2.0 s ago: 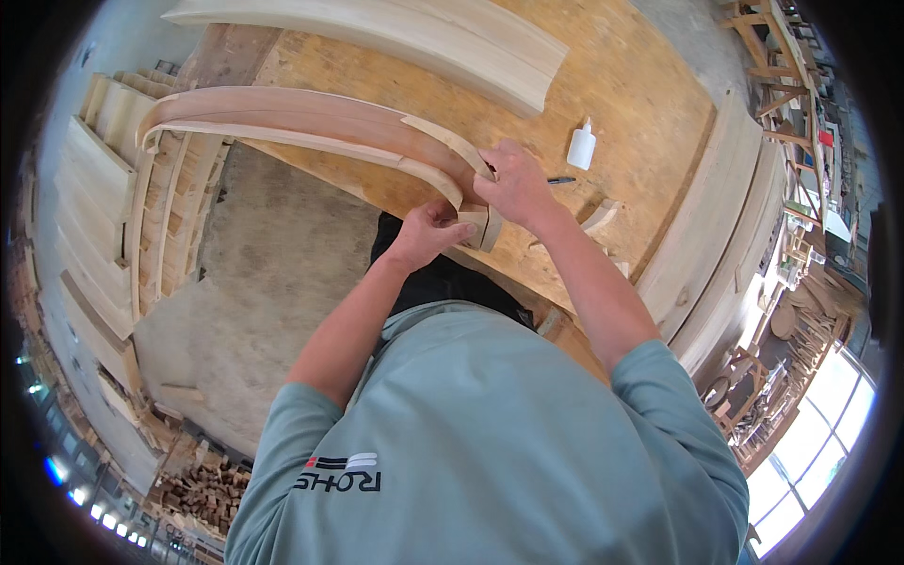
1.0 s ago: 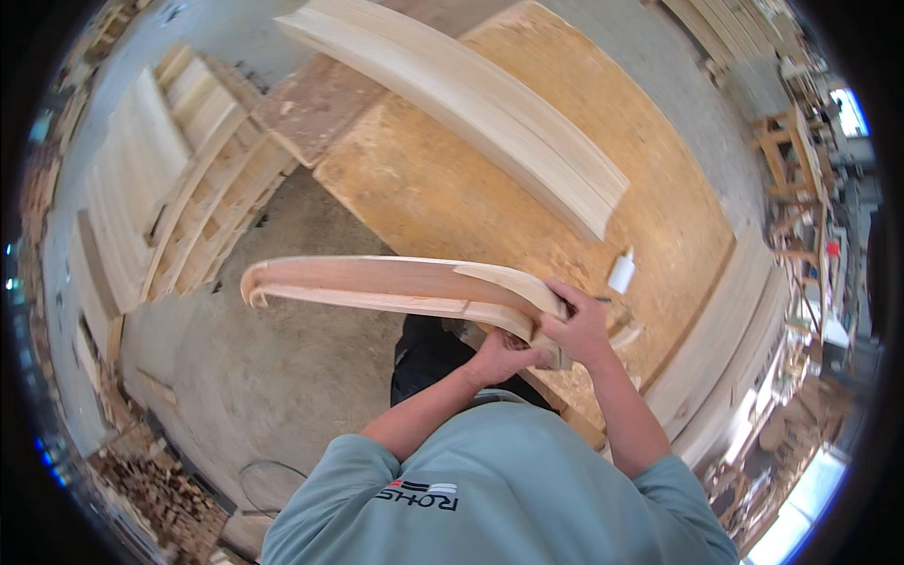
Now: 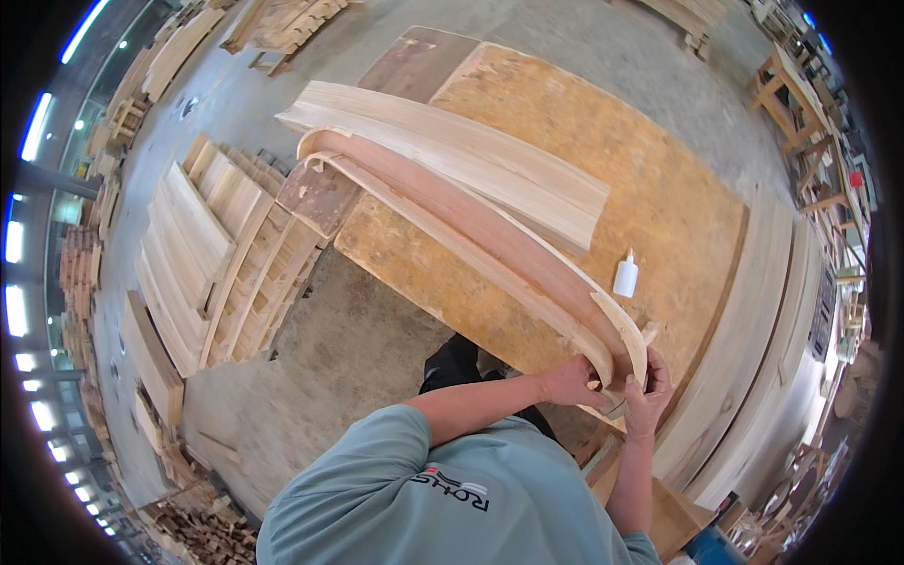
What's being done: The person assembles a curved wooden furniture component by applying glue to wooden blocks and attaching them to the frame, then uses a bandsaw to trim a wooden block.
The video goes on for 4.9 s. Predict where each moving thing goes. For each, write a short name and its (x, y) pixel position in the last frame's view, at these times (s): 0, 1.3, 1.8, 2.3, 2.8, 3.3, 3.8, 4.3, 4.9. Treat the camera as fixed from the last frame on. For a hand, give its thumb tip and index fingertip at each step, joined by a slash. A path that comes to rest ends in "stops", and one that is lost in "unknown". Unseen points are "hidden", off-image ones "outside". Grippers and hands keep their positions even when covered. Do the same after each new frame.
long curved wooden frame: (487, 237) (505, 253) (509, 245) (505, 250) (504, 251) (507, 251) (503, 253) (494, 261) (451, 236)
white glue bottle: (626, 277) (686, 323) (623, 417) (620, 414) (619, 413) (678, 382) (659, 301) (658, 309) (658, 309)
small wooden block: (613, 401) (606, 395) (607, 383) (600, 386) (598, 387) (605, 385) (595, 394) (574, 391) (527, 357)
left hand: (605, 401)/(616, 366) (598, 401)/(611, 362) (603, 391)/(611, 366) (595, 393)/(605, 364) (593, 393)/(604, 365) (600, 387)/(604, 368) (591, 394)/(594, 381) (574, 388)/(578, 378) (530, 351)/(528, 345)
right hand: (630, 374)/(646, 346) (676, 327)/(686, 312) (619, 421)/(627, 411) (616, 414)/(623, 409) (616, 412)/(621, 409) (669, 387)/(684, 374) (669, 306)/(674, 303) (649, 331)/(649, 327) (550, 339)/(551, 338)

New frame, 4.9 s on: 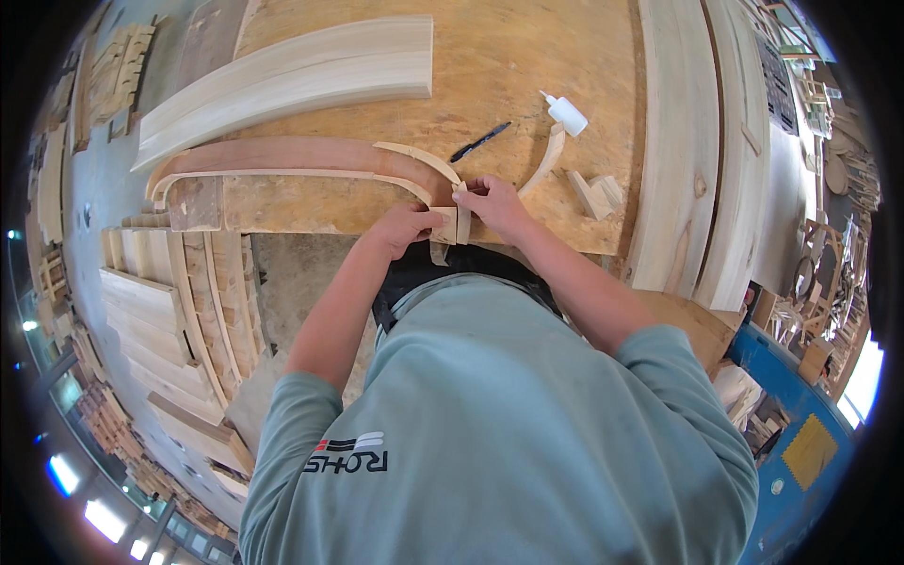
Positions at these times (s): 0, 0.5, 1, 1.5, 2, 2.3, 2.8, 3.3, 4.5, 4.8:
long curved wooden frame: (308, 155) (295, 153) (295, 158) (307, 161) (301, 155) (290, 155) (311, 159) (312, 149) (284, 156) (284, 156)
wooden block with protruding strip: (597, 195) (597, 195) (597, 195) (597, 195) (597, 195) (597, 195) (597, 195) (597, 195) (421, 143) (209, 216)
small wooden block: (446, 225) (435, 217) (449, 219) (455, 211) (450, 217) (433, 210) (428, 215) (432, 214) (483, 244) (496, 252)
left hand: (444, 218)/(445, 212) (422, 203)/(406, 194) (472, 168)/(455, 139) (474, 175)/(459, 148) (472, 170)/(460, 143) (421, 169)/(408, 125) (302, 185)/(307, 133) (304, 179)/(303, 169) (258, 214)/(268, 198) (202, 217)/(215, 209)
right hand: (458, 197)/(465, 193) (445, 185)/(451, 191) (457, 205)/(457, 204) (457, 224)/(450, 213) (455, 217)/(450, 208) (442, 218)/(452, 210) (447, 221)/(463, 227) (450, 212)/(465, 216) (396, 162)/(410, 135) (198, 238)/(195, 194)

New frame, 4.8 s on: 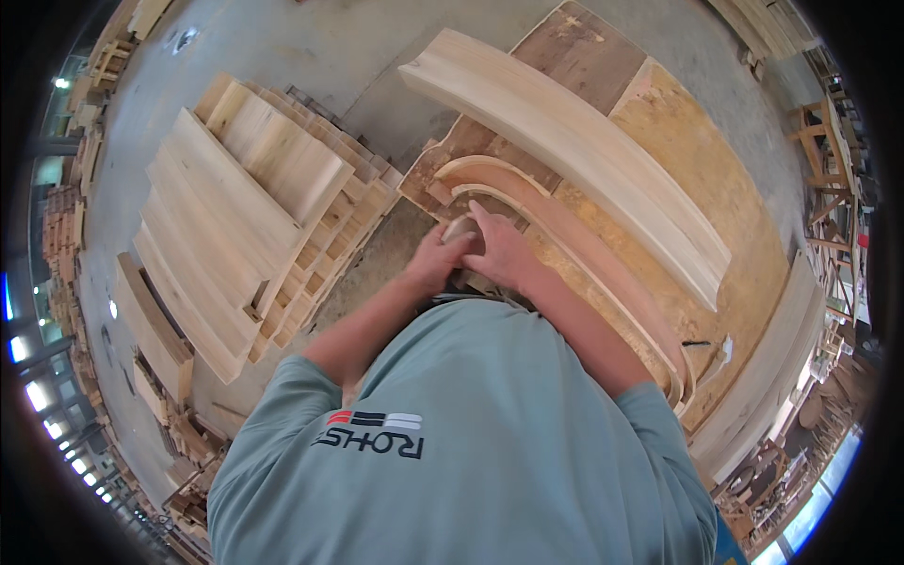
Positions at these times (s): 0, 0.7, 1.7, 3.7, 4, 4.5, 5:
wooden block with protruding strip: (460, 230) (435, 208) (433, 204) (442, 207) (434, 203) (435, 213) (431, 203)
small wooden block: (679, 405) (679, 405) (679, 405) (664, 393) (662, 391) stops
left hand: (472, 234)/(468, 226) (434, 202)/(428, 188) (432, 194)/(435, 182) (427, 203)/(429, 204) (418, 203)/(422, 200) (415, 203)/(430, 194) (423, 193)/(427, 188)
right hand: (462, 257)/(481, 203) (443, 222)/(456, 228) (440, 207)/(442, 214) (524, 214)/(545, 168) (521, 217)/(541, 176) (449, 206)/(441, 213) (435, 212)/(447, 211)

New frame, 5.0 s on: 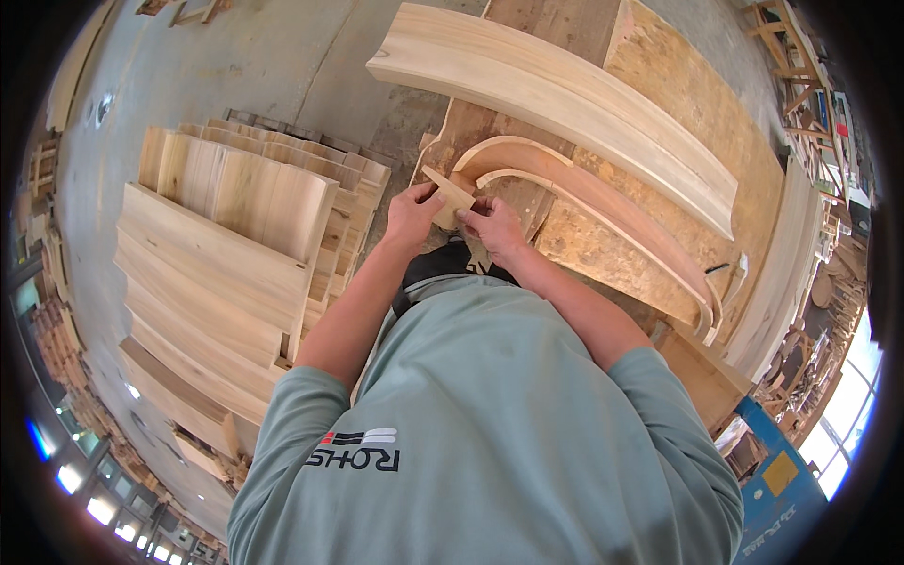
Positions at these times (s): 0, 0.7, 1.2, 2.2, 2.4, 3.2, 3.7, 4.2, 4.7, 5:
long curved wooden frame: (614, 208) (614, 208) (614, 207) (678, 246) (691, 255) (668, 266) (701, 256) (718, 263) (707, 309) (694, 317)
white glue bottle: (743, 263) (743, 263) (743, 263) (743, 263) (743, 263) (728, 256) (754, 245) (745, 277) (705, 290) (684, 289)
wooden block with protruding strip: (449, 199) (452, 189) (453, 184) (528, 222) (548, 231) (545, 282) (591, 264) (622, 264) (618, 270) (607, 258)
small wooden block: (706, 331) (706, 331) (707, 337) (753, 367) (764, 367) hidden hidden hidden hidden hidden
left hand: (443, 196)/(442, 186) (451, 184)/(447, 183) (454, 178)/(448, 178) (543, 212)/(541, 205) (557, 218)/(555, 210) (546, 272)/(541, 270) (603, 262)/(589, 243) (633, 271)/(626, 249) (634, 277)/(622, 251) (618, 271)/(606, 245)
right hand: (460, 210)/(469, 204) (465, 199)/(470, 198) (591, 218)/(609, 176) (661, 259)/(677, 225) (668, 263)/(683, 230) (717, 251)/(722, 237) (743, 245)/(748, 238) (723, 266)/(732, 256) (688, 276)/(690, 265) (670, 278)/(670, 269)

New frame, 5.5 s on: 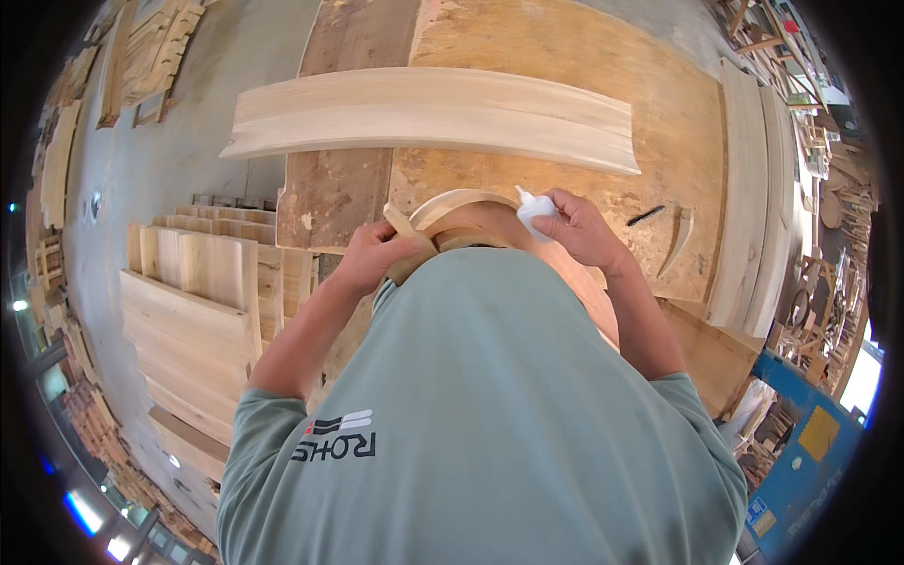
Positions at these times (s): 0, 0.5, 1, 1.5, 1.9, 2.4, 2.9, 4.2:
long curved wooden frame: (554, 257) (546, 264) (575, 232) (526, 164) (500, 152) (517, 157) (531, 160) (508, 151)
white glue bottle: (535, 213) (560, 244) (556, 189) (481, 136) (476, 122) (359, 216) (349, 227) (570, 209)
wooden block with protruding strip: (407, 244) (390, 237) (355, 253) (344, 264) (364, 257) (370, 265) (371, 264) (359, 253)
small wooden block: hidden (653, 378) (749, 350) (706, 208) (686, 210) (676, 210) (673, 210) (698, 211)
left hand: (416, 241)/(420, 234) (399, 240)/(402, 233) (345, 245)/(363, 234) (346, 263)/(351, 256) (355, 249)/(359, 235) (361, 257)/(363, 241) (362, 258)/(366, 241) (350, 242)/(355, 234)
right hand: (536, 223)/(532, 213) (544, 238)/(543, 239) (526, 183)/(537, 185) (477, 133)/(480, 139) (482, 120)/(487, 116) (404, 215)/(393, 200) (389, 216)/(386, 207) (569, 214)/(576, 202)

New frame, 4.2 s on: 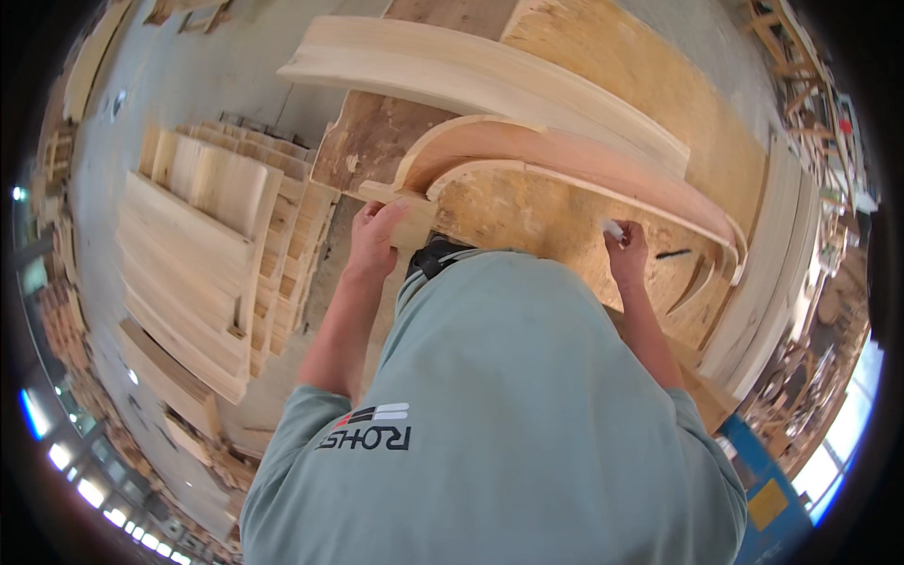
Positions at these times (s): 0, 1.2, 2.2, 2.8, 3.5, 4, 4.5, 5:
long curved wooden frame: (579, 160) (623, 181) (619, 302) (562, 388) (573, 418) (577, 418) (576, 415) (577, 399)
wooden block with protruding strip: (404, 215) (359, 221) (363, 308) (401, 374) (415, 415) (425, 423) (425, 432) (425, 414)
small wooden block: (732, 268) (746, 276) (744, 415) (650, 505) (652, 516) (663, 512) (660, 508) (668, 496)
left hand: (399, 202)/(403, 194) (338, 207)/(356, 195) (359, 301)/(371, 286) (400, 373)/(406, 352) (417, 410)/(422, 395) (424, 424)/(430, 403) (430, 433)/(431, 410) (428, 415)/(430, 395)
right hand: (605, 234)/(615, 225) (670, 210)/(660, 206) (664, 319)/(655, 311) (637, 408)/(630, 398) (638, 440)/(637, 429) (651, 438)/(649, 425) (653, 433)/(649, 421) (651, 409)/(645, 399)

